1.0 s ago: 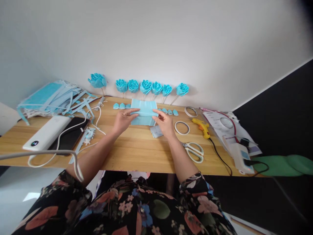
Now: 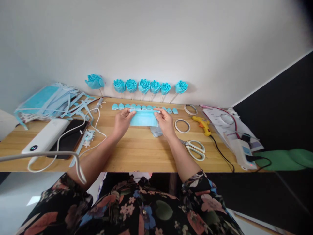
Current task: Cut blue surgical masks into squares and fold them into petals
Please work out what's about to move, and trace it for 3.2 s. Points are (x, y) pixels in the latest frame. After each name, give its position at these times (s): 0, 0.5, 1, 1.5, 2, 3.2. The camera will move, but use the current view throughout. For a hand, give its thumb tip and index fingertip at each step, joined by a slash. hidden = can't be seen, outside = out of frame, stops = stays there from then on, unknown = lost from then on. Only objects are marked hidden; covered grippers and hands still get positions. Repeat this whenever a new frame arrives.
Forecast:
blue mask fabric square: (144, 118) (145, 119) (141, 119) (138, 118) (144, 135) (143, 133)
left hand: (136, 111)/(133, 116) (136, 111)/(131, 118) (132, 109)/(130, 113) (130, 108)/(128, 110) (146, 119)/(142, 121) (148, 125)/(145, 127)
right hand: (155, 112)/(153, 111) (157, 110)/(161, 120) (151, 115)/(150, 114) (146, 121)/(143, 116) (144, 123)/(145, 125) (147, 119)/(148, 121)

